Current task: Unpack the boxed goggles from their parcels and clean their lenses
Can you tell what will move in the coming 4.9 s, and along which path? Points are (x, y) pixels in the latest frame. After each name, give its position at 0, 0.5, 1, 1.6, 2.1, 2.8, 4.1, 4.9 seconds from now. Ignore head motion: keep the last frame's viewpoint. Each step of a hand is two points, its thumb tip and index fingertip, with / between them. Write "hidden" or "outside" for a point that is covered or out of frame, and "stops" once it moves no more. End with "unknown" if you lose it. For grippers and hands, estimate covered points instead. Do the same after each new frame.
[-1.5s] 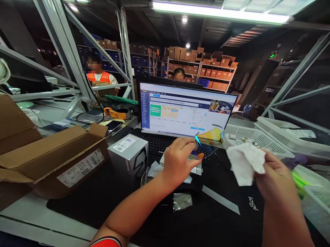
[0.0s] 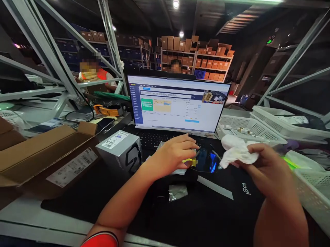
goggles with yellow mirrored lens: (205, 159) (202, 159) (203, 164) (204, 135) (191, 136) (209, 151) (201, 157) (213, 140)
white cleaning tissue: (236, 152) (214, 172) (217, 170) (212, 157) (214, 150) (203, 164) hidden hidden
left hand: (190, 162)/(193, 159) (191, 161)/(195, 159) (192, 160)/(194, 159) (193, 141)/(191, 134) (187, 148)/(185, 127) (203, 159)/(206, 139) (184, 160)/(205, 145) (184, 144)/(182, 128)
right hand: (236, 159)/(244, 154) (208, 178)/(211, 164) (208, 167)/(219, 165) (209, 154)/(217, 159) (215, 150)/(219, 152) (205, 157)/(218, 167) unknown

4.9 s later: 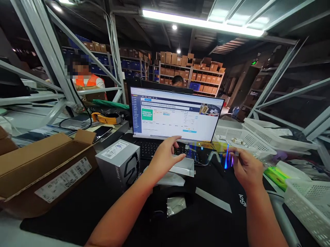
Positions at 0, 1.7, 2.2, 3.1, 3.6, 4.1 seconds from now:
goggles with yellow mirrored lens: (211, 151) (229, 135) (239, 128) (210, 142) (207, 140) hidden
translucent protective strip: (213, 200) hidden (193, 172) (176, 180) (173, 178) (168, 179)
right hand: (231, 154)/(225, 151) (241, 151)/(239, 153) (245, 149)/(243, 152) (214, 164)/(210, 165) (210, 164)/(207, 164) unknown

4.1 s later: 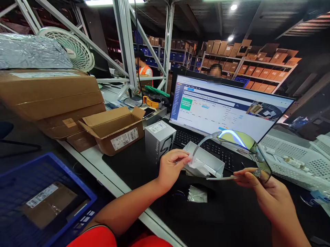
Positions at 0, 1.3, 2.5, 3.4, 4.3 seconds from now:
goggles with yellow mirrored lens: hidden (231, 156) (256, 155) (252, 189) (207, 204)
translucent protective strip: (200, 166) (195, 167) (248, 159) (247, 192) hidden
translucent white sleeve: (192, 164) (192, 164) (192, 164) (192, 164) (182, 172)
left hand: (191, 157)/(190, 160) (202, 155)/(202, 155) (203, 177)/(201, 180) (184, 179)/(188, 178) (181, 185)/(182, 188)

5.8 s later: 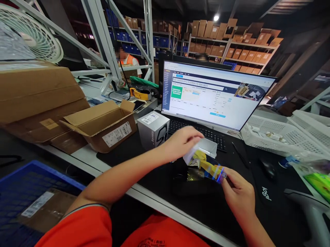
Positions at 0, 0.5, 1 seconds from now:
goggles with yellow mirrored lens: (207, 168) (203, 169) (198, 172)
translucent white sleeve: (192, 152) (191, 152) (185, 157)
left hand: (195, 143)/(199, 146) (190, 158)/(187, 167) (182, 171)/(182, 179)
right hand: (220, 175)/(215, 170) (210, 183)/(205, 177) (213, 184)/(207, 175)

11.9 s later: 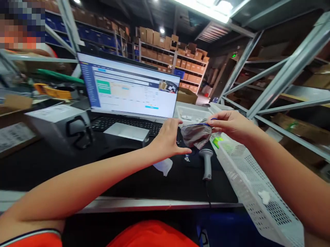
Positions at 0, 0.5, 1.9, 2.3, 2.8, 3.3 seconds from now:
gray pouch with blue drawstring: (195, 134) (134, 143) (94, 168) (95, 177) (99, 175) (91, 156)
left hand: (191, 151)/(187, 125) (130, 152)/(131, 147) (82, 181)/(88, 183) (86, 184)/(84, 185) (83, 173)/(87, 179) (89, 154)/(91, 156)
right hand: (208, 124)/(208, 124) (141, 124)/(148, 124) (127, 173)/(123, 177) (128, 172)/(127, 176) (132, 169)/(130, 171) (134, 147)/(130, 147)

